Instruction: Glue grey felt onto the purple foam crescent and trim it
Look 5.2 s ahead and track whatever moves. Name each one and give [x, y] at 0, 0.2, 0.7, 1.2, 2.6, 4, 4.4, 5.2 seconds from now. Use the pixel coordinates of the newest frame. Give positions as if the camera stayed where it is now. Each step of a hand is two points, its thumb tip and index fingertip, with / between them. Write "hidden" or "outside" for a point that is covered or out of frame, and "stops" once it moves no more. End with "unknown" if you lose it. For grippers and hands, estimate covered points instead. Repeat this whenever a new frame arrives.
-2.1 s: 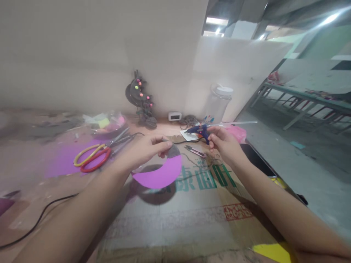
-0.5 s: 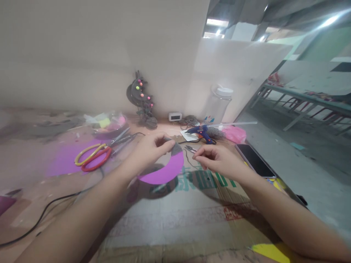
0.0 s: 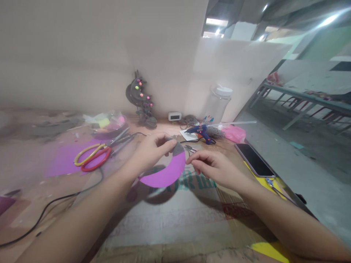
purple foam crescent with grey tip: [169, 175] [172, 172] [178, 178] [179, 179] [179, 181] [178, 183] [178, 186] [180, 186]
left hand: [177, 141]/[172, 150] [177, 139]/[173, 149] [184, 147]/[180, 154] [186, 150]/[183, 156] [184, 149]/[181, 155] [185, 151]/[182, 157] stops
right hand: [192, 160]/[188, 165] [187, 162]/[187, 163] [187, 160]/[190, 164] [191, 164]/[193, 164] [190, 172]/[186, 168] [187, 164]/[187, 170] [191, 168]/[189, 171] [189, 165]/[190, 171]

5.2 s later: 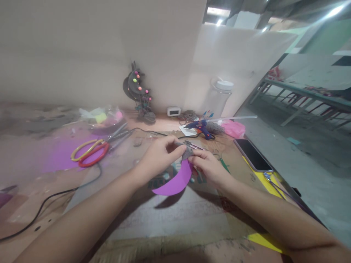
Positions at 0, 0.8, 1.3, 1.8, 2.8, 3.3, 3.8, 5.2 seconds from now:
purple foam crescent with grey tip: [179, 181] [156, 161] [162, 173] [169, 179] [166, 179] stops
small thread snips: [195, 146] [195, 146] [197, 150] [199, 154] [195, 153] [193, 152] [190, 156] [194, 157]
left hand: [185, 147]/[182, 154] [164, 130]/[159, 140] [173, 138]/[166, 149] [181, 146]/[176, 153] [179, 144]/[171, 154] [176, 142]/[170, 153] [179, 144]/[173, 154] [180, 144]/[173, 154]
right hand: [188, 161]/[189, 166] [203, 137]/[199, 135] [203, 137]/[199, 136] [186, 159]/[186, 154] [197, 145]/[191, 140] [198, 156]/[190, 144] [195, 158]/[187, 149] [197, 160]/[191, 149]

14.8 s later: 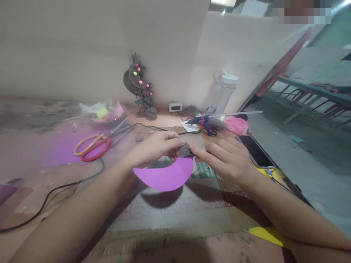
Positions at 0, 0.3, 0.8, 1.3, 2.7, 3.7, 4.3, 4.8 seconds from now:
small thread snips: [190, 156] [191, 156] [189, 157] [188, 166] [190, 155] stops

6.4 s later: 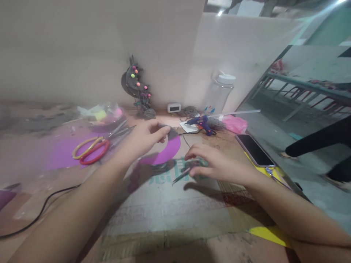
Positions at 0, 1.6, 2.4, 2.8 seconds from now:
purple foam crescent with grey tip: [167, 152] [196, 138] [191, 140] [184, 138]
blue hot glue gun: [200, 122] [206, 123] [228, 110] [224, 135]
left hand: [171, 129]/[168, 135] [172, 129]/[167, 137] [171, 127]/[165, 134] [169, 125]/[161, 132]
right hand: [189, 171]/[188, 160] [206, 134]/[206, 125] [217, 118]/[215, 118] [215, 142]/[211, 145]

